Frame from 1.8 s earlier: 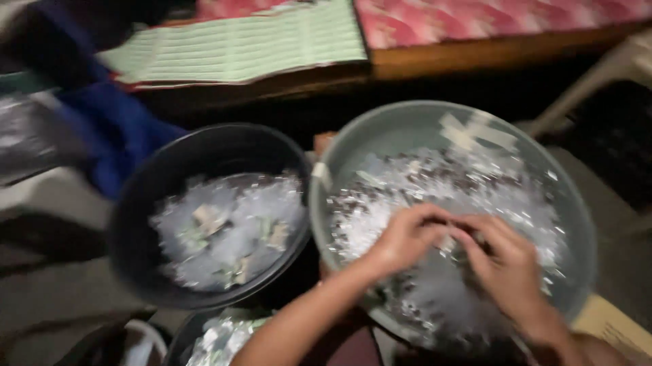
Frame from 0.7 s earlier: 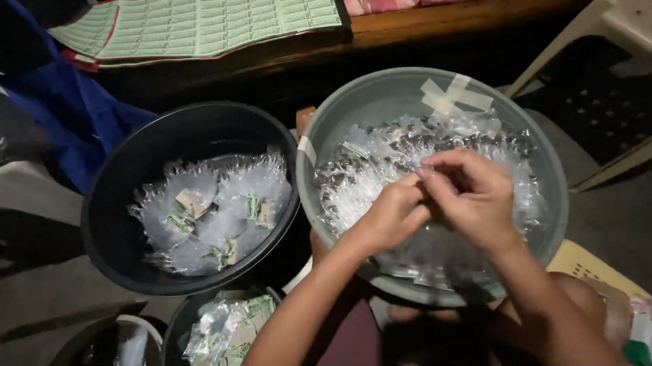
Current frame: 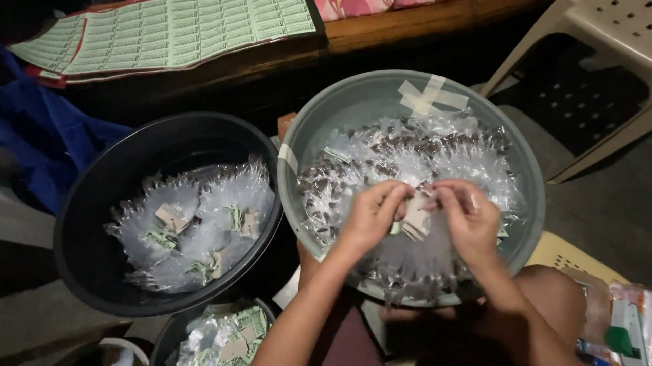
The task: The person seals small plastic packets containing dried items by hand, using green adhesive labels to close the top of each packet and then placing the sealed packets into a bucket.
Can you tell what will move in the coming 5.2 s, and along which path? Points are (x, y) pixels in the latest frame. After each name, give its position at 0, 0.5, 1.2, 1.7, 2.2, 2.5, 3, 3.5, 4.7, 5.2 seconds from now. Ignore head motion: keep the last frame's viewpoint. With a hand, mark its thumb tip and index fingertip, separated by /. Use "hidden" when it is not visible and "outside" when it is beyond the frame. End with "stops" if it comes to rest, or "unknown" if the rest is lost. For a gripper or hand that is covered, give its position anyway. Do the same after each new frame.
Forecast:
bundle of labeled plastic packets: (413, 249) (411, 235) (412, 243) (403, 240) (406, 241) (409, 240) (412, 250) (404, 238) (195, 175) (204, 170)
left hand: (400, 187)/(413, 193) (413, 209)/(425, 195) (405, 204)/(406, 217) (409, 217)/(405, 192) (423, 217)/(428, 212) (426, 218)/(430, 213) (420, 218)/(421, 210) (418, 219)/(417, 217) (218, 193)/(220, 191) (158, 337)/(159, 337)
right hand: (440, 190)/(436, 186) (428, 179)/(441, 180) (424, 202)/(422, 192) (414, 215)/(412, 211) (430, 209)/(427, 204) (431, 213)/(429, 203) (430, 221)/(423, 216) (432, 218)/(423, 211) (460, 236)/(453, 224) (424, 225)/(425, 227)

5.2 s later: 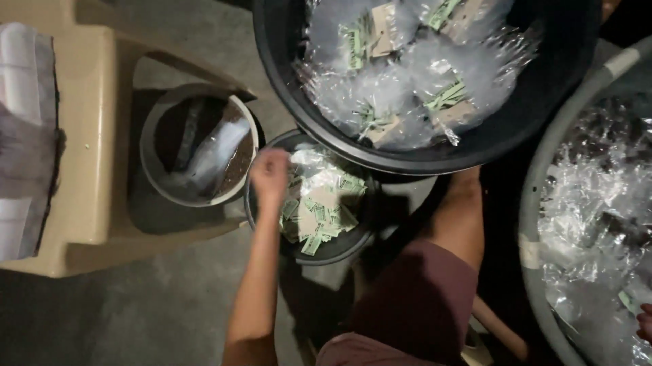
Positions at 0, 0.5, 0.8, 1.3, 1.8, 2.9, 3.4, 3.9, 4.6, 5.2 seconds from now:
thin clear plastic tie: hidden hidden hidden (601, 362) outside outside outside outside outside hidden
left hand: (286, 155)/(286, 156) (310, 191)/(309, 188) (267, 178)/(273, 163) outside outside outside outside outside outside outside
right hand: (587, 270)/(585, 271) (643, 347)/(642, 334) outside/(646, 351) (597, 364)/(594, 348) outside outside outside outside outside outside

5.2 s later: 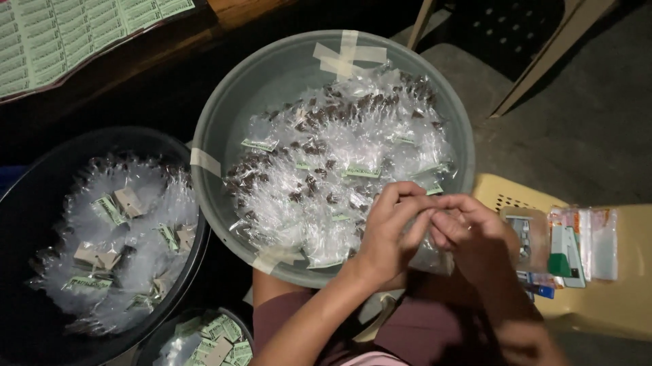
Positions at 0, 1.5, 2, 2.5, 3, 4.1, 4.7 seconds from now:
bundle of labeled plastic packets: (423, 249) (398, 241) (416, 255) (415, 241) (398, 243) (420, 250) (395, 230)
small labeled plastic packet: hidden (350, 165) (350, 165) (351, 155) (377, 192) hidden hidden
left hand: (431, 211)/(439, 202) (396, 241)/(396, 243) (428, 239)/(434, 236) (347, 169)/(349, 172) (371, 203)/(377, 190) (415, 210)/(448, 214) (367, 150)/(375, 143)
right hand: (438, 218)/(437, 204) (407, 239)/(403, 219) (442, 243)/(444, 237) (485, 225)/(480, 223) (422, 218)/(420, 217) (459, 223)/(457, 222) (459, 215)/(455, 217)

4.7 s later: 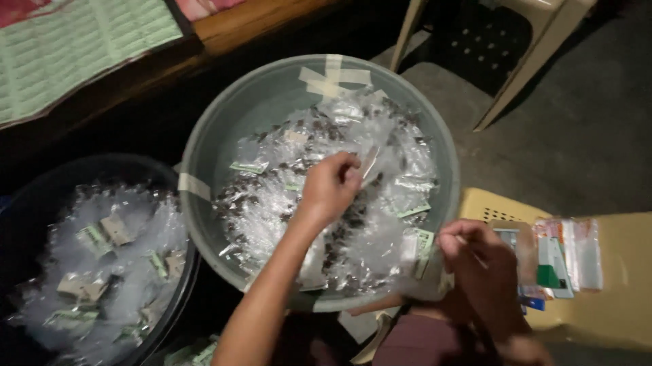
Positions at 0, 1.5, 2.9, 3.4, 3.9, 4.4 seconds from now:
bundle of labeled plastic packets: (385, 254) (395, 265) (360, 268) (361, 268) (365, 264) (374, 252)
small labeled plastic packet: hidden hidden (361, 230) (367, 226) (371, 222) hidden
left hand: (354, 175)/(362, 168) (418, 222)/(419, 236) (358, 222)/(360, 207) (355, 236)/(368, 219) (365, 235)/(370, 225) (389, 210)/(387, 213)
right hand: (446, 238)/(443, 240) (436, 229)/(435, 228) (367, 238)/(365, 234) (372, 234)/(373, 231) (371, 231)/(371, 230) (406, 229)/(404, 233)

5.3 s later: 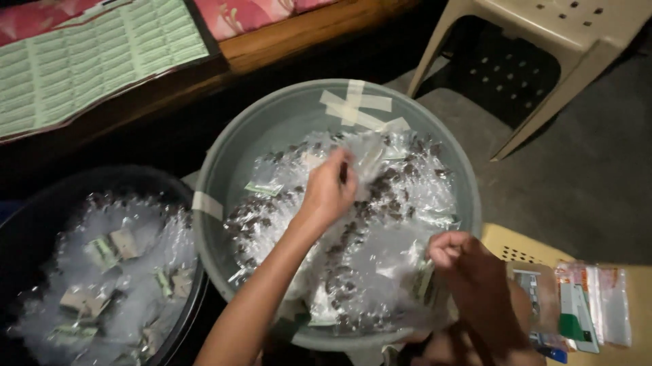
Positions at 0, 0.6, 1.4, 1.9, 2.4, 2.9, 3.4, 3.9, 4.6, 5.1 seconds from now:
bundle of labeled plastic packets: (385, 277) (369, 305) (411, 260) (394, 245) (349, 283) (329, 327) (336, 322) (332, 287) (316, 292) (321, 318)
small labeled plastic packet: (362, 163) (384, 245) hidden hidden hidden hidden hidden hidden hidden hidden
small labeled plastic packet: hidden hidden (383, 145) (358, 135) (293, 225) (298, 287) hidden hidden hidden hidden
small labeled plastic packet: hidden hidden hidden hidden hidden hidden hidden hidden (288, 211) (313, 270)
left hand: (347, 173)/(354, 166) (371, 258)/(386, 246) (413, 184)/(420, 181) (372, 149)/(378, 133) (299, 213)/(296, 205) (308, 278)/(311, 259) (302, 285)/(305, 285) (310, 208)/(317, 203) (284, 217)/(291, 207) (305, 274)/(314, 261)
right hand: (436, 254)/(433, 252) (390, 255)/(390, 245) (456, 231)/(448, 232) (454, 244)/(428, 249) (366, 246)/(367, 241) (310, 272)/(314, 270) (351, 288)/(352, 277) (372, 238)/(369, 235) (335, 248)/(331, 243) (319, 268)/(316, 261)

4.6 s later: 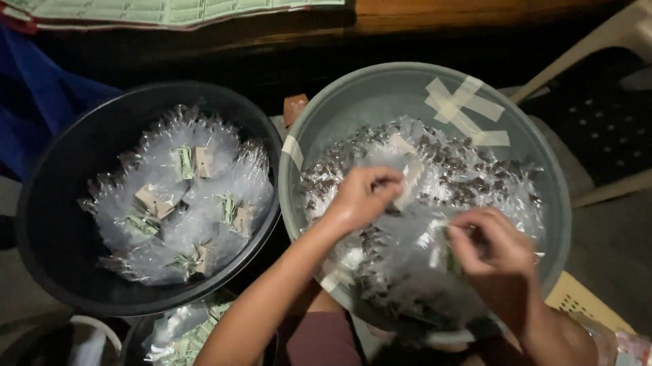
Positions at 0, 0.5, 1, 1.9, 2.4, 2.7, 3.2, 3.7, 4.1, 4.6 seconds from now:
bundle of labeled plastic packets: (418, 269) (427, 296) (475, 333) (458, 277) (455, 276) (450, 295) (459, 296) (474, 299) (473, 273) (465, 254)
small labeled plastic packet: (402, 183) (435, 247) hidden hidden hidden hidden hidden hidden hidden hidden
small labeled plastic packet: hidden hidden hidden (376, 152) (421, 181) (456, 224) hidden hidden hidden hidden
left hand: (399, 187)/(405, 181) (430, 248)/(441, 239) (545, 323)/(532, 302) (387, 167)/(390, 167) (404, 186)/(417, 168) (447, 229)/(464, 213) (467, 248)/(469, 241) (491, 243)/(497, 240) (452, 205)/(440, 213) (385, 156)/(399, 146)
right hand: (453, 234)/(450, 228) (440, 248)/(441, 240) (533, 310)/(531, 290) (572, 264)/(566, 249) (496, 230)/(495, 226) (466, 228)/(467, 227) (473, 247)/(474, 234) (498, 267)/(496, 246) (566, 273)/(563, 272) (532, 260)/(522, 259)

